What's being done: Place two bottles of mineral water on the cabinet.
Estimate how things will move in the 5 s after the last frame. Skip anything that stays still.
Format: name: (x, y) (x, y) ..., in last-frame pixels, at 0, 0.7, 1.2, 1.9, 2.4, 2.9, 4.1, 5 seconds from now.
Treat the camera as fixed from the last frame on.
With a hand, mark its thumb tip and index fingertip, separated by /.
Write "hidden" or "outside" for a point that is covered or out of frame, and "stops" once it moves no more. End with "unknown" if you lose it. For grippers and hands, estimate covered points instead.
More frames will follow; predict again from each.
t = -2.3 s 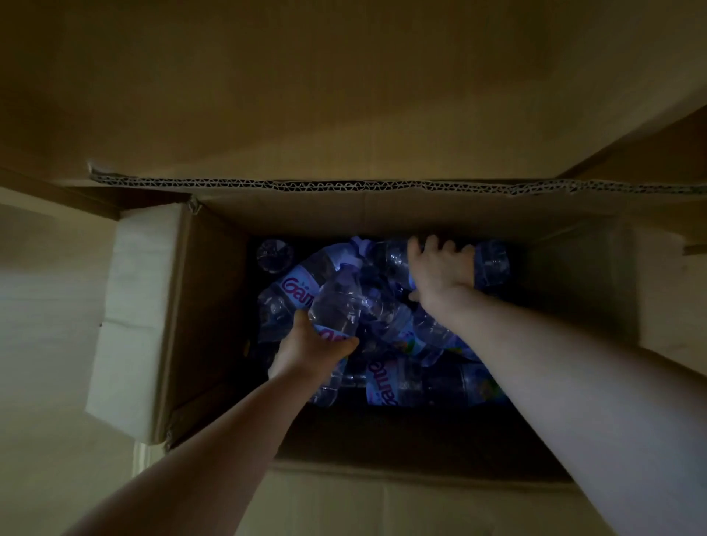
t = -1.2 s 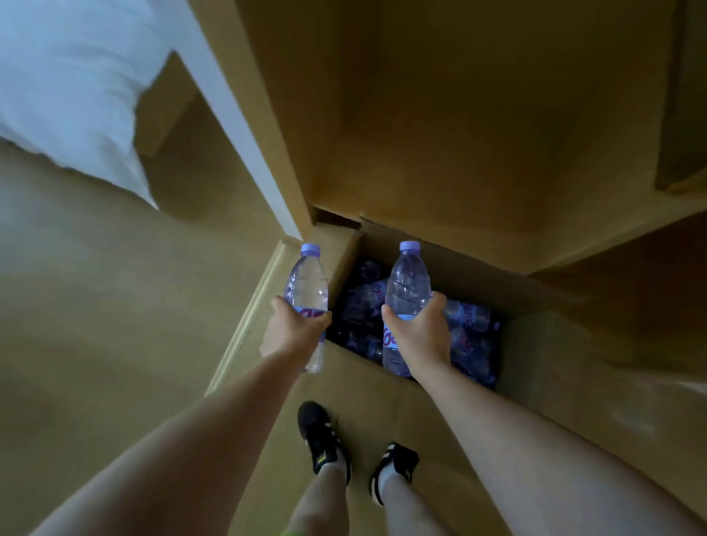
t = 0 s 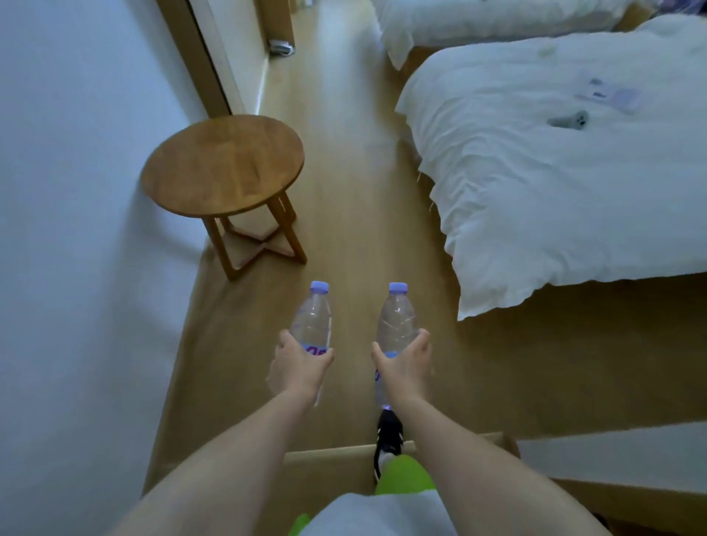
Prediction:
clear water bottle with purple cap: (312, 337) (317, 172) (314, 91) (322, 30) outside outside outside outside
clear water bottle with purple cap: (395, 340) (374, 165) (357, 87) (354, 21) outside outside outside outside
left hand: (332, 347)/(296, 340) (332, 175)/(306, 175) (325, 94)/(303, 95) (332, 31)/(317, 35) outside outside outside outside
right hand: (374, 341)/(412, 331) (358, 163)/(386, 157) (343, 84)/(368, 83) (344, 20)/(361, 19) outside outside outside outside

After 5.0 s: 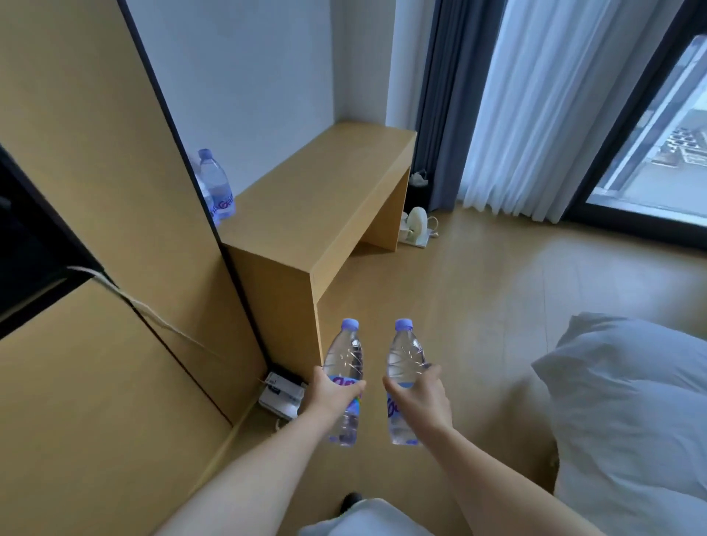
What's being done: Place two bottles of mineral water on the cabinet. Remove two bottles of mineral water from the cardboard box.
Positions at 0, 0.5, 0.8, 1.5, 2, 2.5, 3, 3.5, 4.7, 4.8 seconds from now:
clear water bottle with purple cap: (344, 379) (326, 276) (315, 246) (260, 222) (239, 217) (220, 215) (216, 218) stops
clear water bottle with purple cap: (405, 380) (363, 252) (346, 219) (284, 191) (263, 182) (246, 178) stops
left hand: (365, 381)/(334, 376) (344, 262)/(324, 268) (311, 214)/(322, 236) (274, 200)/(261, 202) (257, 201)/(233, 200) (236, 200)/(227, 204) (232, 202)/(217, 207) (227, 204)/(206, 208) (260, 237)/(254, 248) (263, 246)/(258, 255)
right hand: (386, 375)/(416, 376) (345, 251)/(367, 256) (334, 206)/(341, 219) (281, 196)/(276, 192) (266, 192)/(253, 184) (248, 189)/(246, 182) (241, 188)/(241, 181) (240, 190)/(236, 183) (263, 216)/(257, 219) (264, 225)/(257, 229)

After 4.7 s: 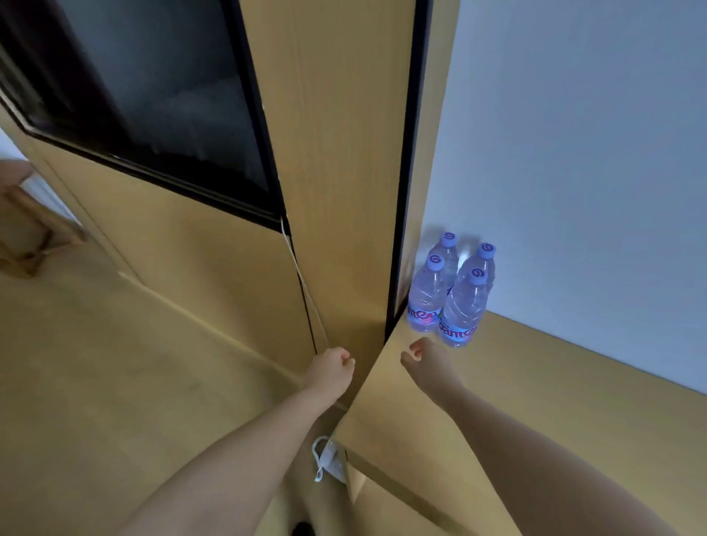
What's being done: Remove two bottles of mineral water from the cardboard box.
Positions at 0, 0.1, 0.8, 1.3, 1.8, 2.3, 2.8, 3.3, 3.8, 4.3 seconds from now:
left hand: (351, 354)/(349, 352) (333, 360)/(334, 359) (101, 425)/(99, 425) outside outside outside outside outside outside outside
right hand: (403, 352)/(410, 347) (378, 356)/(385, 350) (153, 396)/(173, 390) (49, 393)/(74, 378) (9, 313)/(32, 305) outside outside outside outside outside

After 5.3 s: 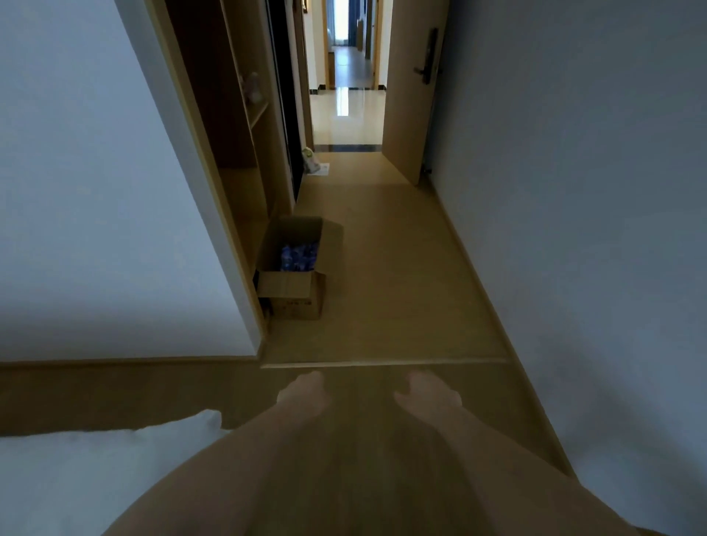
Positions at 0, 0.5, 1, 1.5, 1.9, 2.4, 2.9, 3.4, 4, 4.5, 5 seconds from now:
clear water bottle with purple cap: hidden hidden hidden hidden hidden (307, 231) (307, 231) (307, 231) (311, 254) (307, 248) (299, 248)

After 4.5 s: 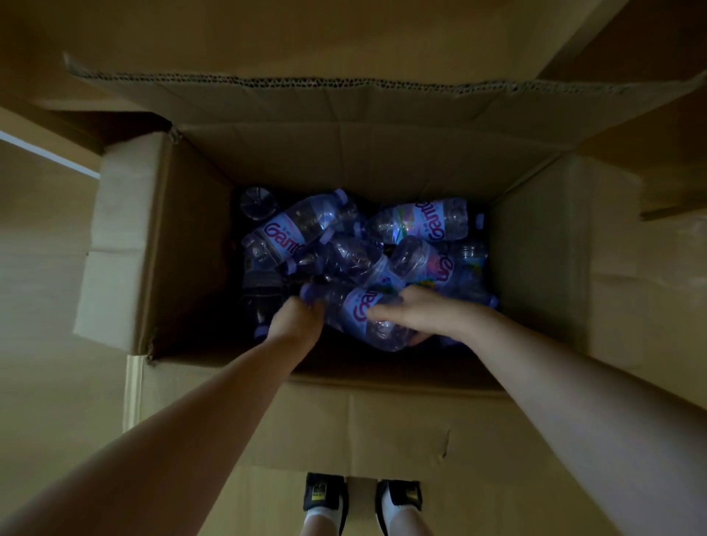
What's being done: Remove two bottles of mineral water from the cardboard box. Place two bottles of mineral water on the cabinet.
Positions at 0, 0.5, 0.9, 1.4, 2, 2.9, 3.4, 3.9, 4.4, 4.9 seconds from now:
clear water bottle with purple cap: (359, 314) (332, 283) (329, 288) (317, 279) (304, 315) hidden hidden hidden hidden hidden
clear water bottle with purple cap: (436, 269) (436, 269) (432, 268) (415, 292) (380, 305) outside hidden hidden hidden hidden
left hand: (319, 296)/(316, 312) (351, 258)/(329, 272) (344, 270)/(321, 274) (335, 264)/(310, 260) (335, 284)/(308, 280) unknown
right hand: (361, 311)/(378, 318) (394, 284)/(376, 297) (456, 238)/(419, 263) (413, 272)/(399, 285) (372, 277)/(351, 314) unknown

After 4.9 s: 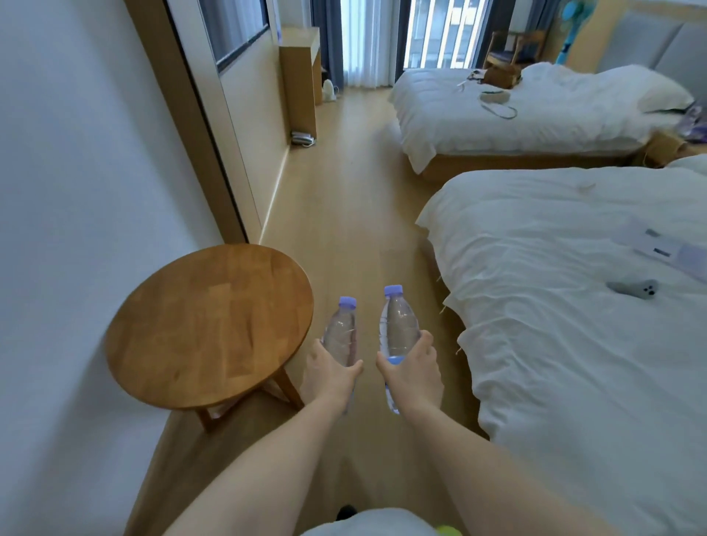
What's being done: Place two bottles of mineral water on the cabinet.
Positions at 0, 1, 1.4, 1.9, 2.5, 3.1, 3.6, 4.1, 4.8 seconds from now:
clear water bottle with purple cap: (339, 349) (355, 177) (343, 145) (331, 112) (328, 81) (327, 60) (331, 56) (329, 41) (316, 30)
clear water bottle with purple cap: (399, 346) (393, 178) (375, 143) (358, 111) (351, 78) (347, 57) (349, 53) (345, 40) (328, 31)
left hand: (362, 356)/(322, 342) (368, 177)/(343, 177) (353, 145)/(334, 145) (340, 113)/(323, 113) (336, 82)/(322, 82) (333, 60)/(322, 60) (336, 56)/(326, 56) (334, 41)/(325, 42) (320, 28)/(313, 31)
right hand: (379, 349)/(419, 332) (382, 178)/(404, 173) (366, 143)/(384, 141) (350, 110)/(366, 109) (345, 77)/(357, 77) (341, 56)/(352, 56) (344, 51)/(354, 52) (340, 39)/(349, 40) (325, 29)/(331, 31)

